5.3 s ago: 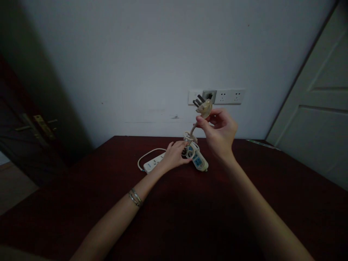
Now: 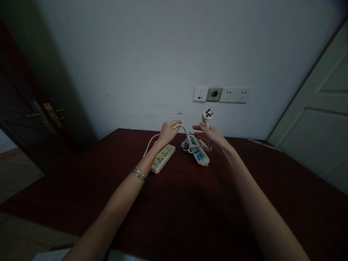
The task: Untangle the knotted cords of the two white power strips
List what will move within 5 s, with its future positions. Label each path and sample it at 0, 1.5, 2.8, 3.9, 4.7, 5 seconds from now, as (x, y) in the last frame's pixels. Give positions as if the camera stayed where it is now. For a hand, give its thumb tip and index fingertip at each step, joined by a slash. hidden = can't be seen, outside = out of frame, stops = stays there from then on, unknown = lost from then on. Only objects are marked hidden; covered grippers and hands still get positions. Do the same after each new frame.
white power strip with red switch and knotted cord: (163, 159) (166, 162) (163, 161) (170, 167) (172, 168) (175, 168)
left hand: (179, 127)/(182, 124) (205, 149)/(205, 130) (205, 148)/(203, 151) (212, 152)/(209, 161) (174, 156)/(174, 156) (164, 158)/(164, 159)
right hand: (198, 124)/(194, 128) (206, 124)/(205, 128) (221, 131)/(220, 134) (219, 135)/(219, 137) (241, 118)/(240, 123) (252, 114)/(249, 119)

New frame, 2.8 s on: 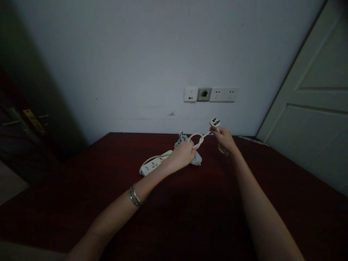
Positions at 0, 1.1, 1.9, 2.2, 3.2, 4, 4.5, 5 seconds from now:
white power strip with red switch and knotted cord: (156, 164) (163, 169) (165, 170) (168, 170) (175, 168) (175, 172) stops
left hand: (196, 148)/(194, 151) (202, 151)/(200, 160) (167, 158)/(167, 157) (157, 161)/(157, 161) (166, 128)/(168, 128) (175, 136)/(182, 127) (178, 137)/(181, 138) (176, 134)/(178, 122)
right hand: (212, 130)/(210, 133) (210, 134)/(211, 136) (229, 117)/(228, 122) (238, 113)/(236, 117) (200, 124)/(203, 132) (203, 121)/(205, 127) (196, 102)/(197, 108) (187, 89)/(188, 100)

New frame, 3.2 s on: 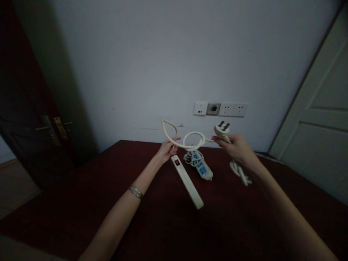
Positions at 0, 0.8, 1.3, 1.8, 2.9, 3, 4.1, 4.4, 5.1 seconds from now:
white power strip with red switch and knotted cord: (187, 181) (187, 185) (189, 187) (189, 186) (190, 196) (190, 196) (195, 190) stops
left hand: (178, 140)/(180, 140) (188, 148)/(194, 140) (191, 150)/(194, 151) (190, 147)/(191, 135) (190, 148)/(196, 148) (191, 148)/(194, 148) (190, 143)/(191, 141) (191, 144)/(192, 141) (192, 144)/(193, 147)
right hand: (214, 139)/(217, 146) (215, 135)/(217, 142) (210, 118)/(210, 122) (205, 108)/(204, 117) (196, 102)/(195, 108) (196, 104)/(194, 109) (200, 124)/(209, 148) (198, 161)/(207, 173) (203, 168)/(214, 168)

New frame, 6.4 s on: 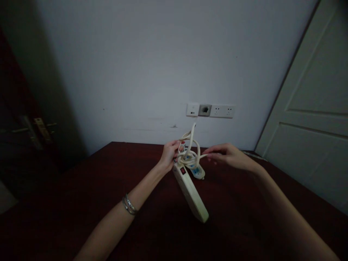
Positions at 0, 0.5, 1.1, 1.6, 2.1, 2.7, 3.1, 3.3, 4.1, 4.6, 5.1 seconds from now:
white power strip with red switch and knotted cord: (190, 192) (190, 190) (188, 189) (189, 186) (186, 184) (177, 185) (175, 186) (173, 189) (175, 197) (174, 186) (169, 183)
left hand: (182, 142)/(184, 144) (189, 145)/(191, 141) (188, 150)/(194, 144) (188, 147)/(191, 147) (185, 143)/(187, 142) (180, 140)/(181, 137) (180, 149)/(182, 143) (182, 153)/(187, 153) (192, 175)/(186, 180) (184, 149)/(184, 156) (165, 128)/(171, 129)
right hand: (207, 156)/(202, 158) (226, 145)/(224, 144) (206, 139)/(200, 143) (199, 140)/(199, 141) (199, 140)/(199, 139) (224, 137)/(225, 137) (235, 139)/(238, 140) (240, 141)/(243, 142) (250, 159)/(258, 162) unknown

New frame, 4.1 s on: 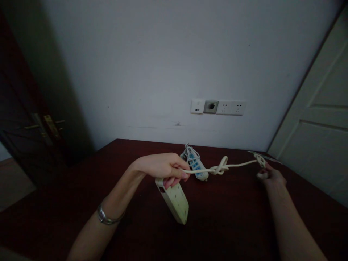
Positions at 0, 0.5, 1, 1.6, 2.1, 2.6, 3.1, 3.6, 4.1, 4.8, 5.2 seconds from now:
white power strip with red switch and knotted cord: (174, 199) (170, 189) (164, 185) (160, 152) (162, 146) (177, 194) (169, 180) (162, 188) (168, 192) (172, 190) (172, 189)
left hand: (190, 178)/(182, 184) (182, 150)/(183, 156) (162, 126)/(169, 128) (145, 122)/(150, 119) (133, 115)/(135, 111) (156, 121)/(158, 116) (168, 133)/(173, 133) (181, 143)/(183, 145) (187, 147)/(190, 148) (184, 158)/(190, 155) (183, 159)/(186, 156)

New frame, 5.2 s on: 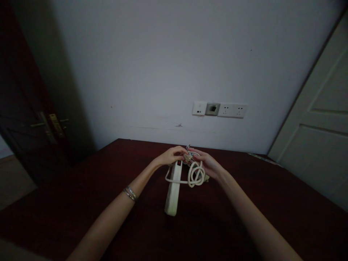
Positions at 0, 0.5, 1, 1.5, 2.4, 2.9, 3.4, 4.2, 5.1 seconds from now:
white power strip with red switch and knotted cord: (173, 188) (174, 187) (175, 189) (186, 177) (203, 170) (203, 181) (200, 169) (198, 160) (202, 177)
left hand: (184, 160)/(188, 156) (188, 155)/(189, 152) (193, 159)/(191, 150) (193, 168)/(187, 148) (203, 169)/(202, 154) (199, 176)/(206, 163) (197, 171)/(203, 160) (194, 165)/(195, 153) (213, 185)/(212, 155)
right hand: (193, 157)/(189, 150) (187, 162)/(186, 154) (191, 156)/(189, 153) (203, 145)/(202, 147) (214, 136)/(215, 139) (215, 134)/(213, 137) (207, 133)/(204, 137) (210, 135)/(210, 138) (225, 131)/(227, 133)

